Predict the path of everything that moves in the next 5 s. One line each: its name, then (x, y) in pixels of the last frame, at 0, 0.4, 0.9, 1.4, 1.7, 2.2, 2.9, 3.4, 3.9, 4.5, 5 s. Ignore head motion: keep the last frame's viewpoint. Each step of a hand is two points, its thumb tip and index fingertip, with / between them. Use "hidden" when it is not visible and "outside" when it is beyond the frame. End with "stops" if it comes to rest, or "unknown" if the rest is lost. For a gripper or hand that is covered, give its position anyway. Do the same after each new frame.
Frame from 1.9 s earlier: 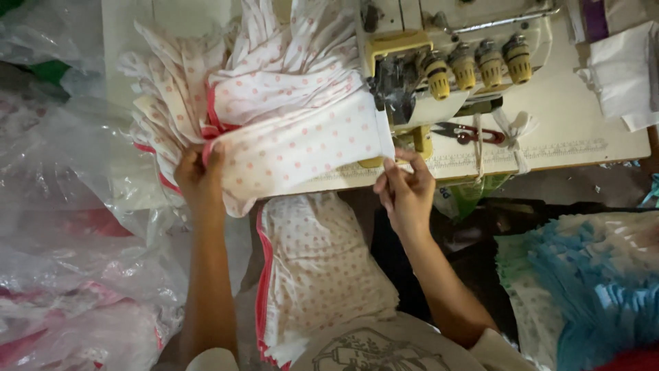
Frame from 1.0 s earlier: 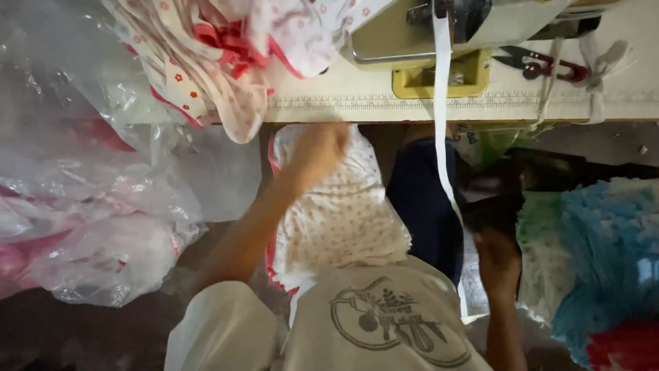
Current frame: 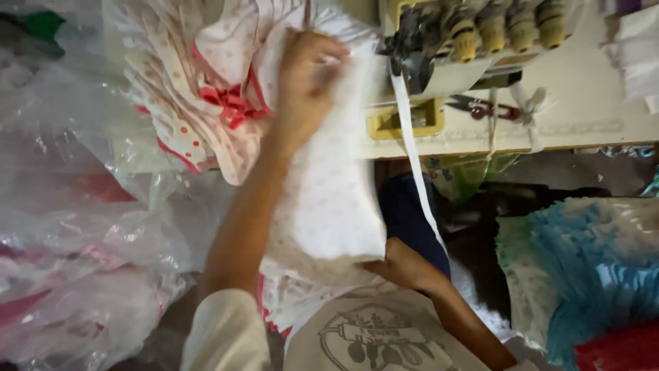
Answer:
white pink-dotted fabric piece with pink trim: (329, 175) (347, 201) (353, 188) (347, 157) (342, 158) (318, 131) (320, 114) (337, 155) (318, 117) (295, 29) (287, 77)
white elastic strip: (412, 155) (425, 164) (400, 165) (394, 153) (407, 158) (409, 119) (401, 147) (404, 151) (406, 113) (408, 149) (407, 165)
left hand: (347, 60)/(344, 58) (382, 113)/(390, 94) (374, 103)/(380, 86) (301, 195)/(293, 191) (264, 208)/(263, 209) (228, 128)/(223, 136) (307, 184)/(288, 168) (267, 207)/(266, 216) (231, 132)/(227, 141) (294, 79)/(285, 64) (338, 196)/(340, 195)
right hand: (362, 267)/(355, 256) (417, 122)/(414, 133) (402, 223)/(391, 218) (391, 218)/(387, 220) (411, 242)/(406, 235) (410, 168)/(408, 155) (407, 210)/(422, 184) (404, 225)/(397, 224) (406, 151)/(404, 147) (417, 221)/(409, 222) (469, 222)/(457, 231)

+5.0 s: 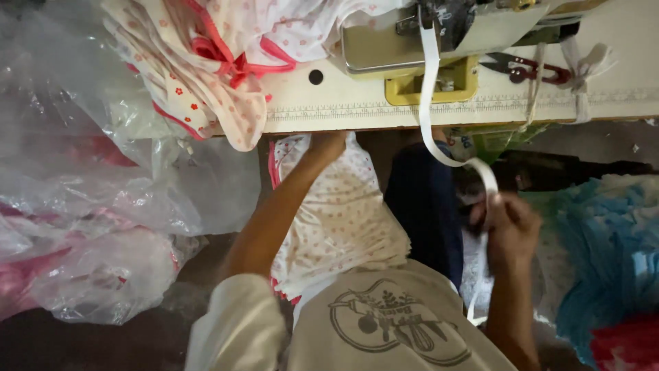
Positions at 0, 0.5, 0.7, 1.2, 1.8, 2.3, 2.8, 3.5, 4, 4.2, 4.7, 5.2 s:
white pink-dotted fabric piece with pink trim: (340, 216) (343, 220) (346, 225) (339, 233) (355, 206) (388, 251) (375, 134) (368, 130) (400, 68) (379, 56) (344, 73) (346, 113)
white elastic strip: (428, 129) (435, 126) (435, 126) (435, 126) (435, 126) (446, 101) (413, 132) (423, 121) (423, 70) (420, 72) (416, 78) (423, 115)
left hand: (349, 160)/(351, 159) (349, 146)/(357, 140) (348, 149)/(353, 144) (353, 153)/(356, 144) (394, 22)/(381, 30) (411, 66)/(423, 42) (322, 156)/(299, 161) (268, 175)/(269, 173) (219, 76)/(214, 75) (185, 39)/(178, 28) (324, 141)/(309, 128) (249, 146)/(253, 157)
right hand: (493, 194)/(479, 202) (386, 188)/(394, 174) (360, 185)/(364, 160) (366, 186)/(382, 148) (393, 210)/(396, 196) (458, 138)/(439, 166) (412, 235)/(410, 249) (423, 203)/(413, 195) (424, 108)/(424, 96) (429, 109)/(426, 94) (417, 130)/(415, 136) (427, 186)/(414, 176)

